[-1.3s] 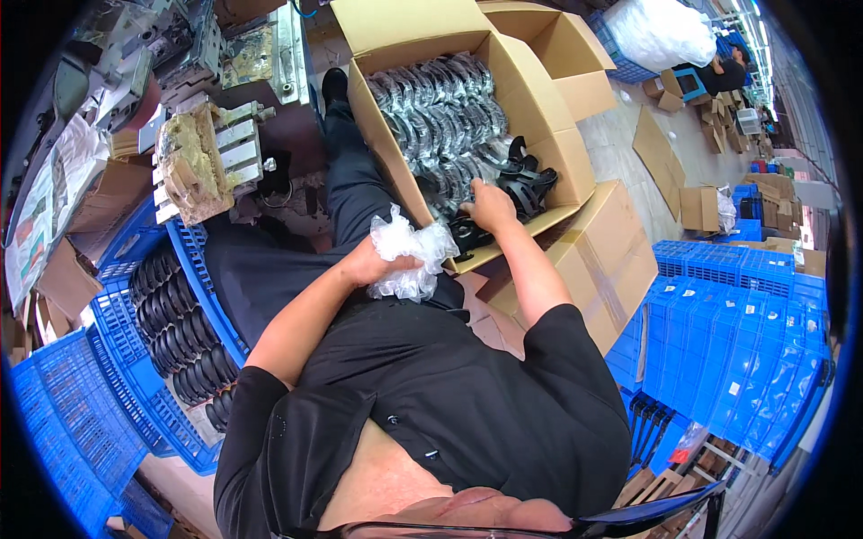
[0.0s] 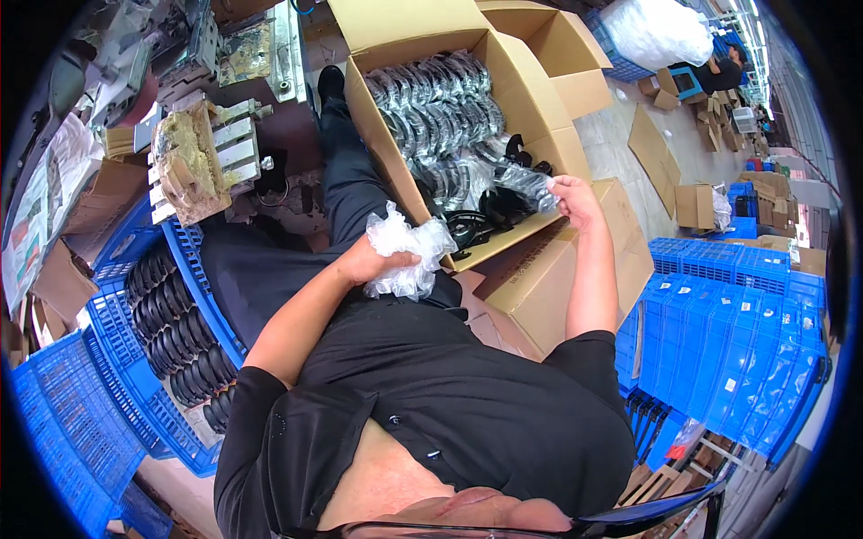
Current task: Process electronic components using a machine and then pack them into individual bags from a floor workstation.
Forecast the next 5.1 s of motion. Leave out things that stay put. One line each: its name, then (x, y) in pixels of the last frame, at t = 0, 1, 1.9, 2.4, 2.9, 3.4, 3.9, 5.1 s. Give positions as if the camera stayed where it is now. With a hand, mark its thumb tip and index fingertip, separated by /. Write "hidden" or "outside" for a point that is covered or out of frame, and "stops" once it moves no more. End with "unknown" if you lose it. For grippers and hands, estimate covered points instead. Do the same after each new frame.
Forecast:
bunch of crumpled clear plastic bags: (409, 251) (413, 246) (412, 254) (408, 252) (408, 251) (407, 251) (406, 251) (451, 244)
clear plastic bag: (529, 187) (563, 187) hidden hidden hidden hidden hidden hidden
clear plastic bag: hidden hidden (452, 182) (441, 176) (449, 172) (469, 180) (497, 197) hidden
left hand: (416, 261)/(415, 253) (424, 252)/(427, 224) (410, 268)/(415, 258) (409, 267)/(411, 255) (409, 265)/(408, 254) (409, 265)/(409, 254) (409, 264)/(409, 252) (449, 261)/(454, 242)
right hand: (548, 184)/(546, 187) (579, 176)/(577, 175) (458, 190)/(474, 178) (458, 180)/(467, 151) (475, 186)/(481, 163) (507, 178)/(512, 176) (530, 199)/(530, 197) (462, 223)/(459, 216)

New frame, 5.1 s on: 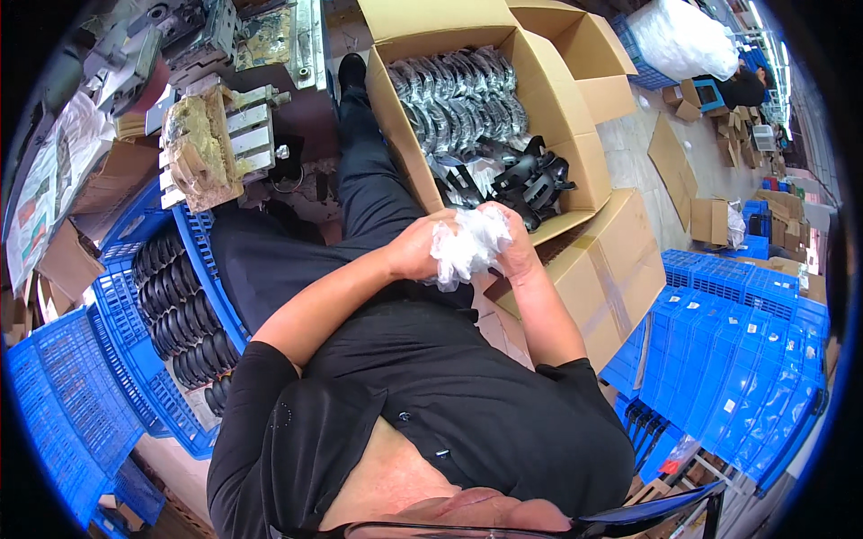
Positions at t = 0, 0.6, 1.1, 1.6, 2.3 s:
bunch of crumpled clear plastic bags: (467, 244) (434, 254) (419, 253) stops
black curved part in clear bag: (458, 181) (442, 174) (462, 183) (439, 166) (456, 179)
left hand: (464, 261)/(471, 242) (428, 277)/(437, 261) (417, 278)/(428, 256) stops
right hand: (479, 223)/(477, 215) (444, 199)/(452, 172) (492, 198)/(488, 174) (441, 190)/(454, 170) (468, 216)/(476, 190)

